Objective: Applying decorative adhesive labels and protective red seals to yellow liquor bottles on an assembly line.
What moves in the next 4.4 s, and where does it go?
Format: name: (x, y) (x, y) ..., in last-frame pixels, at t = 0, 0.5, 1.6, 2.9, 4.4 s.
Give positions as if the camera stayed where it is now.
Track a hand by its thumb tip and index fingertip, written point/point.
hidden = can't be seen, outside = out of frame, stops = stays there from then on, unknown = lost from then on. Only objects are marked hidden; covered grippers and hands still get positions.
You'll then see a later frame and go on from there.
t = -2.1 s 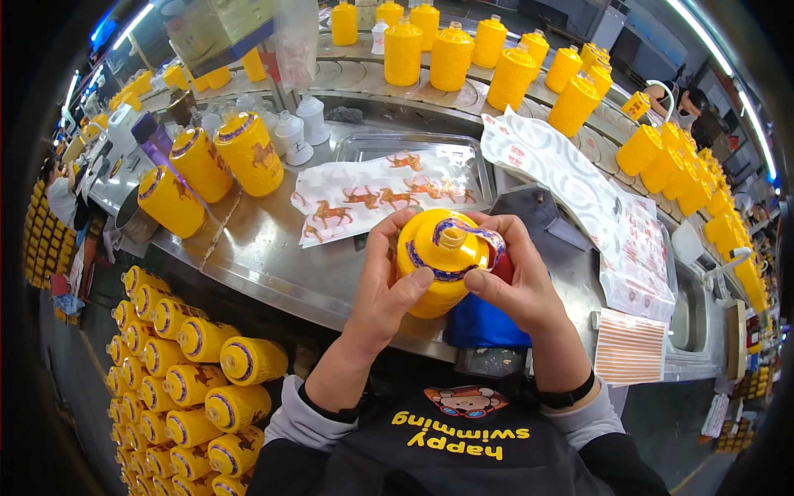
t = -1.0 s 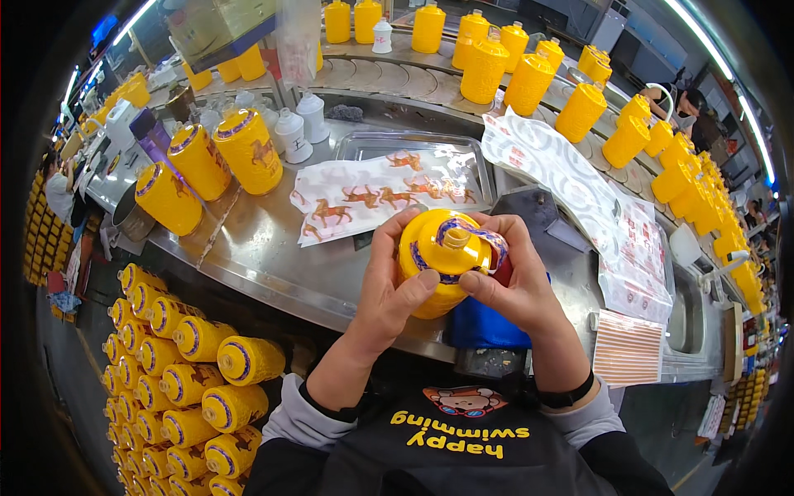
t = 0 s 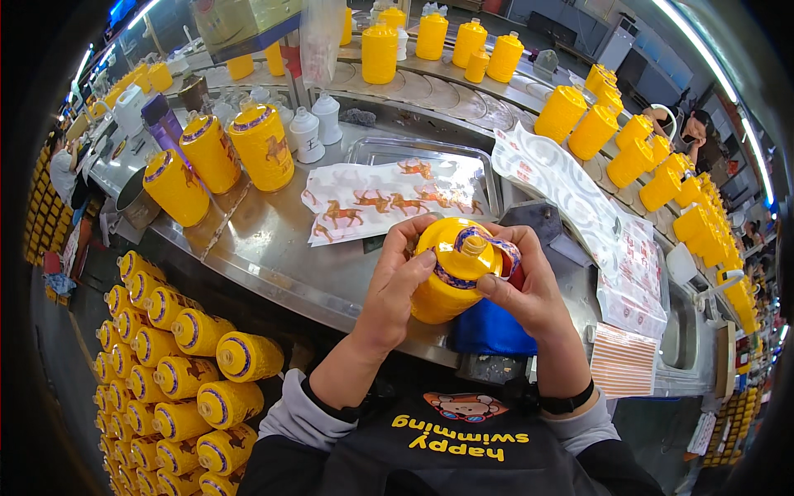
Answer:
left hand: (428, 256)/(432, 222) (431, 258)/(430, 224) (425, 271)/(419, 246) (434, 297)/(416, 272) (455, 274)/(424, 231)

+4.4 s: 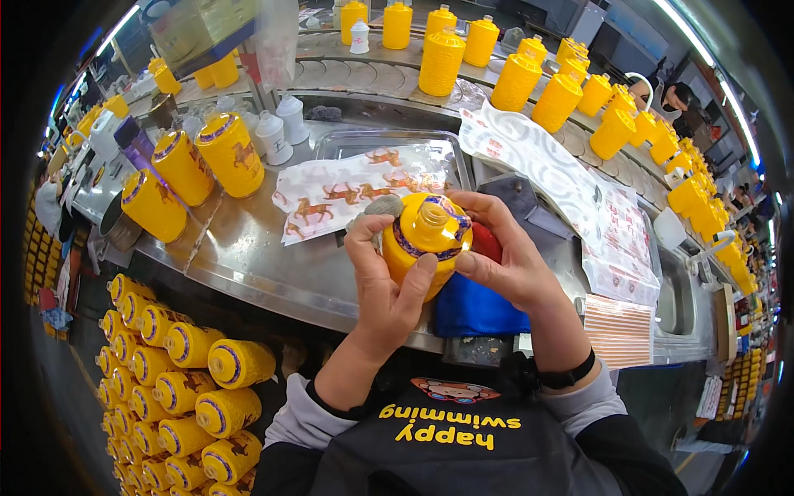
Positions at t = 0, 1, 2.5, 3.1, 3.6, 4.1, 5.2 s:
left hand: (423, 256)/(387, 216) (411, 248)/(382, 208) (437, 301)/(424, 296) (416, 286)/(393, 270) (419, 257)/(384, 235) (422, 256)/(382, 216) (440, 261)/(386, 211)
right hand: (462, 257)/(461, 209) (459, 244)/(465, 231) (449, 263)/(465, 246) (453, 261)/(462, 235) (452, 254)/(464, 229) (456, 253)/(464, 232) (464, 233)/(468, 225)

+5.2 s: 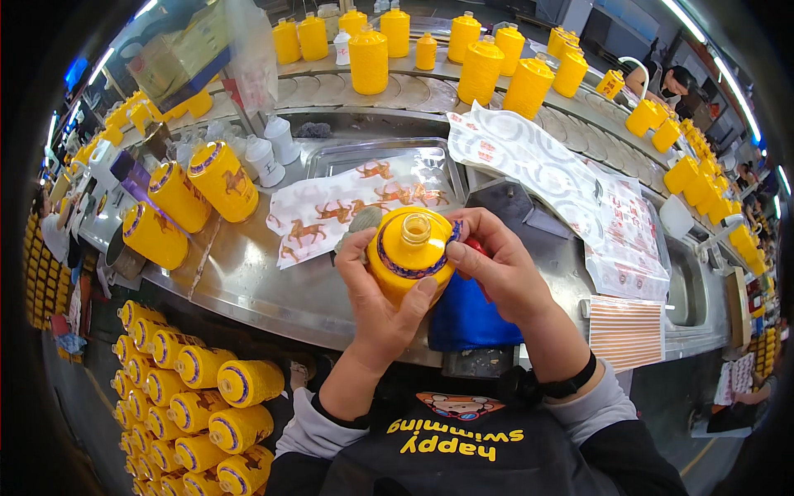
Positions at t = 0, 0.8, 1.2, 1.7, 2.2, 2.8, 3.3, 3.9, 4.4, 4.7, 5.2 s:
yellow liquor bottle: (411, 254) (392, 261) stops
purple patterned decal strip: (418, 273) (394, 268) (404, 269) (408, 271) (409, 270) (396, 271) stops
red plastic scraper: (476, 254) (458, 278) (458, 264) (457, 261) (458, 260) (456, 265) (456, 264) (455, 263) (454, 266) (452, 266) (452, 259)
left hand: (428, 279)/(370, 232) (338, 242)/(358, 213) (389, 265)/(366, 211) (398, 269)/(368, 212) (397, 268)/(369, 212) (364, 255)/(367, 212) (355, 227)/(373, 207) (361, 235)/(374, 209) (355, 243)/(365, 209) (359, 277)/(349, 241) (392, 275)/(353, 233)
right hand: (450, 249)/(455, 239) (430, 293)/(432, 234) (427, 269)/(430, 220) (419, 268)/(426, 219) (419, 270)/(427, 219) (411, 277)/(429, 220) (414, 275)/(429, 220) (415, 275)/(429, 221) (412, 289)/(428, 218) (409, 296)/(427, 220) (418, 269)/(423, 217)

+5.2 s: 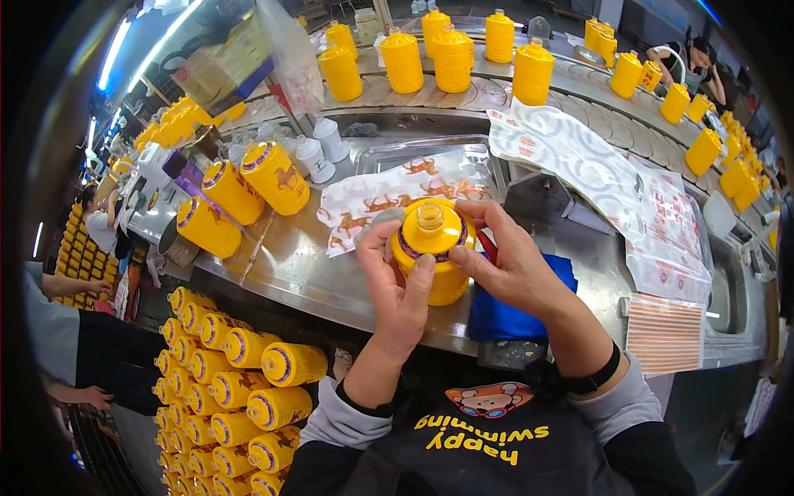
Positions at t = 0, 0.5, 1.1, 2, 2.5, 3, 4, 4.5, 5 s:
yellow liquor bottle: (432, 250) (431, 250) (438, 237) (424, 245) (427, 241) (435, 248) (435, 248) (444, 221) (446, 224)
purple patterned decal strip: (438, 258) (439, 258) (461, 249) (429, 220) (428, 210) (437, 202) (434, 196) (442, 197) (440, 199)
left hand: (430, 261)/(394, 222) (428, 260)/(393, 224) (453, 288)/(439, 271) (486, 275)/(481, 262) (475, 271)/(469, 260) (495, 263)/(480, 257) (491, 252)/(484, 261) (463, 255)/(448, 256) (471, 247)/(453, 252)
right hand: (454, 256)/(461, 208) (451, 256)/(461, 212) (467, 273)/(469, 204) (472, 236)/(458, 183) (470, 231)/(471, 172) (482, 239)/(483, 176) (483, 232)/(483, 173) (480, 214)/(478, 164) (485, 218)/(485, 167)

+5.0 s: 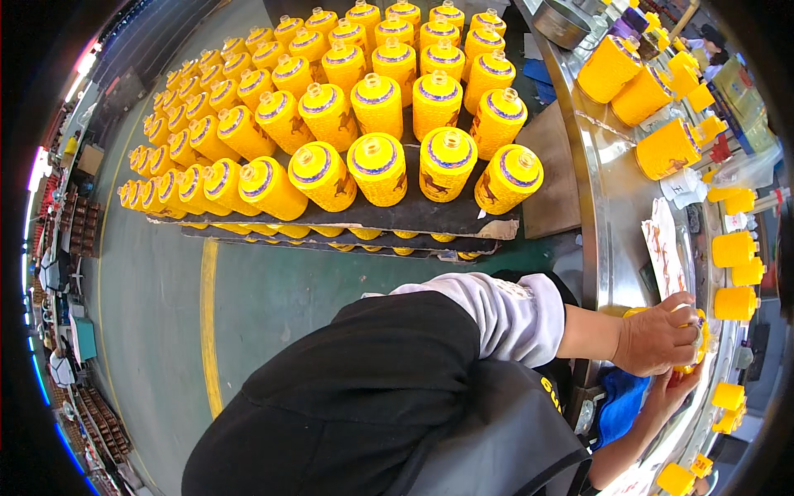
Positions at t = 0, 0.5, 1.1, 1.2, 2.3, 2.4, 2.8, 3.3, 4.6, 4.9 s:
yellow liquor bottle: (676, 335) (664, 330) (669, 332) (672, 335) (681, 343) (681, 342) (677, 339) (675, 347) (637, 360) (655, 348)
purple patterned decal strip: (696, 330) (695, 329) (687, 335) (687, 333) (675, 347) (674, 349) (670, 339) (672, 357) hidden (673, 360)
left hand: (676, 365)/(683, 358) (668, 375)/(677, 369) (659, 380)/(675, 373) (659, 377)/(679, 364) (692, 333)/(696, 310) (688, 345)/(696, 308) (673, 350)/(690, 307) (701, 326)/(706, 317) (683, 411)/(690, 387) (713, 355)/(699, 340)
right hand: (672, 361)/(699, 352) (667, 363)/(700, 357) (658, 368)/(694, 360) (656, 367)/(693, 360) (676, 367)/(691, 355) (680, 367)/(688, 354) (676, 364)/(687, 352) (658, 359)/(688, 352) (651, 377)/(667, 376) (663, 371)/(687, 361)

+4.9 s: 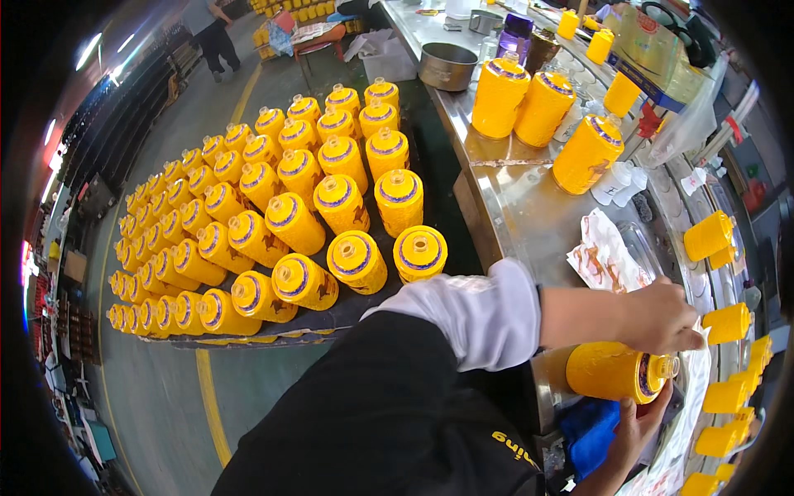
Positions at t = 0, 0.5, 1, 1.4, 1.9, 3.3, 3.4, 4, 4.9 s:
yellow liquor bottle: (618, 372) (633, 374) (630, 381) (630, 375) (629, 379) (626, 363) (626, 363) (619, 381) (635, 380)
purple patterned decal strip: (643, 377) (637, 377) (633, 391) (637, 370) (632, 388) hidden hidden (627, 393) (637, 370)
left hand: (685, 362)/(668, 347) (628, 390)/(650, 340) (616, 388)/(634, 368) (607, 414)/(618, 414) (619, 379)/(631, 368) (646, 434)/(657, 418) (649, 435)/(660, 417) (669, 361)/(663, 345) (616, 405)/(636, 402)
right hand: (628, 396)/(665, 367) (624, 403)/(660, 353) (615, 410)/(659, 368) (612, 408)/(657, 367) (609, 405)/(653, 370) (611, 395)/(654, 374) (610, 396)/(654, 376) (614, 408)/(653, 367) (613, 408)/(656, 367)

